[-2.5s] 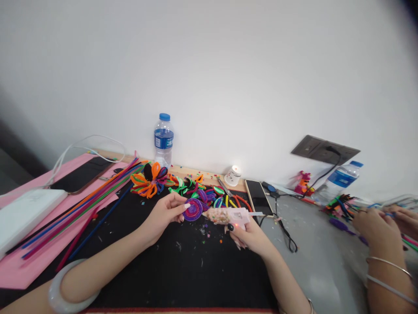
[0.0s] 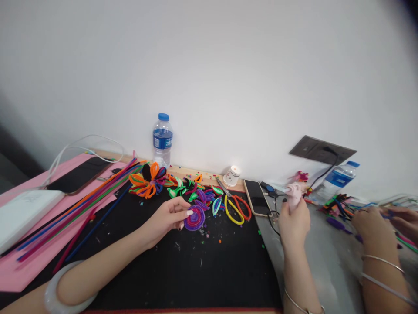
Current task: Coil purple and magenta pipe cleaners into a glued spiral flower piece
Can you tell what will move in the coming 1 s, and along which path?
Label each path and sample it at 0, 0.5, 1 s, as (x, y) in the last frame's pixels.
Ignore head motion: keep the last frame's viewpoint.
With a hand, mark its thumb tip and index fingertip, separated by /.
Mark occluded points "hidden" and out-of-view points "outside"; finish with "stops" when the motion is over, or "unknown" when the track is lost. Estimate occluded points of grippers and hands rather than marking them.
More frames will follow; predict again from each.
pale pink hot glue gun: (295, 195) (284, 208) (280, 211)
right hand: (286, 203)/(294, 198) (284, 216)/(288, 211) (281, 206)/(276, 200)

